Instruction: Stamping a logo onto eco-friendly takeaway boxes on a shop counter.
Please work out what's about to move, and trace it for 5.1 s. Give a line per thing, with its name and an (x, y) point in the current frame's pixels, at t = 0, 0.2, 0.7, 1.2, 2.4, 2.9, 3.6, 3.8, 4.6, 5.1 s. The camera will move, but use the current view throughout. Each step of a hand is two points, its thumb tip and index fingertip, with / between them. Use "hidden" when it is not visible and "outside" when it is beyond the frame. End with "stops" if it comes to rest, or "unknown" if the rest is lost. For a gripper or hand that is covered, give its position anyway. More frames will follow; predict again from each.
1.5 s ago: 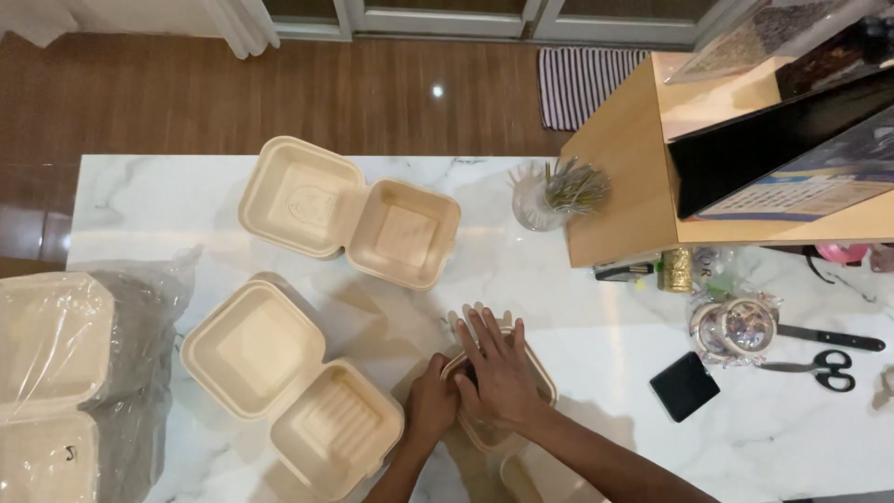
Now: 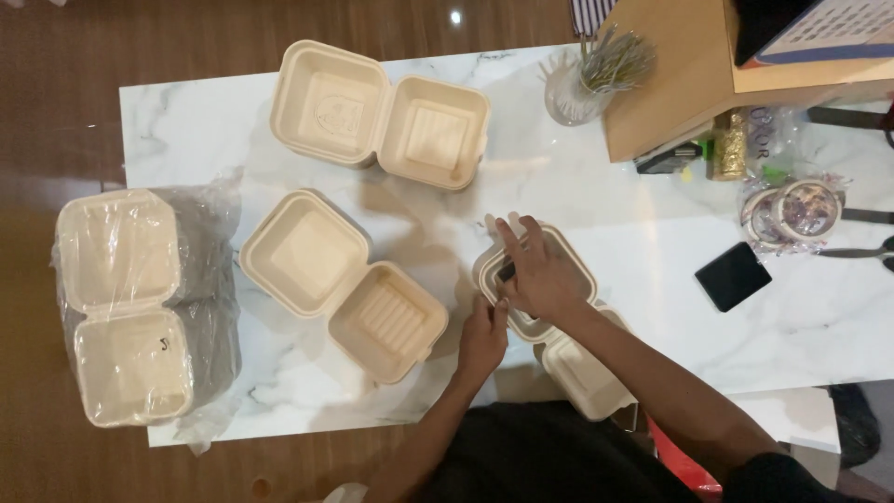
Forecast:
black stamp with orange handle: (525, 274) (523, 278) (708, 303) (657, 309) (653, 314) (654, 315) (649, 317) (658, 317) (654, 296) (519, 276)
beige clamshell takeaway box: (564, 321) (546, 320) (438, 136) (373, 115) stops
beige clamshell takeaway box: (346, 288) (346, 288) (346, 288) (346, 288) (348, 294) (345, 300) (331, 298) (332, 266) (560, 312) (555, 311)
left hand: (499, 301)/(495, 315) (500, 300)/(501, 332) (352, 170)/(374, 197) (301, 134)/(327, 160) (251, 220)/(252, 214) (210, 337)/(268, 261) (243, 300)/(255, 276) (271, 280)/(270, 265) (503, 283)/(470, 273) (497, 277)/(473, 258)
right hand: (516, 279)/(501, 221) (532, 277)/(534, 209) (739, 306)/(729, 293) (685, 306)/(674, 298) (683, 311)/(670, 299) (684, 310)/(671, 301) (678, 314)/(665, 303) (685, 313)/(674, 304) (672, 300)/(677, 259) (512, 285)/(517, 247)

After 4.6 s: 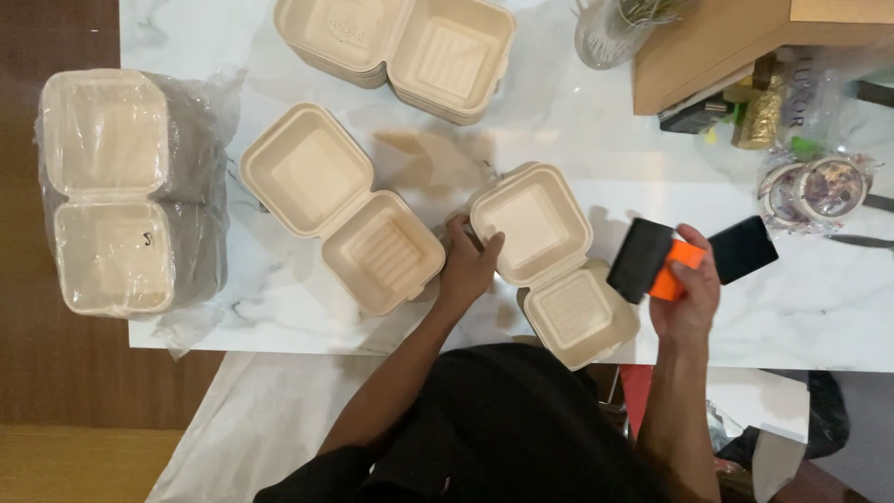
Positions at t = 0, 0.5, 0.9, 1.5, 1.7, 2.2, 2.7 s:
black stamp with orange handle: (655, 263) (520, 228) (517, 227) (517, 217) stops
right hand: (673, 267)/(685, 228) (512, 237)/(522, 198) (511, 235)/(519, 197) (485, 210)/(501, 149) (485, 214)/(495, 149) (497, 221)/(489, 148) (495, 223)/(489, 153)

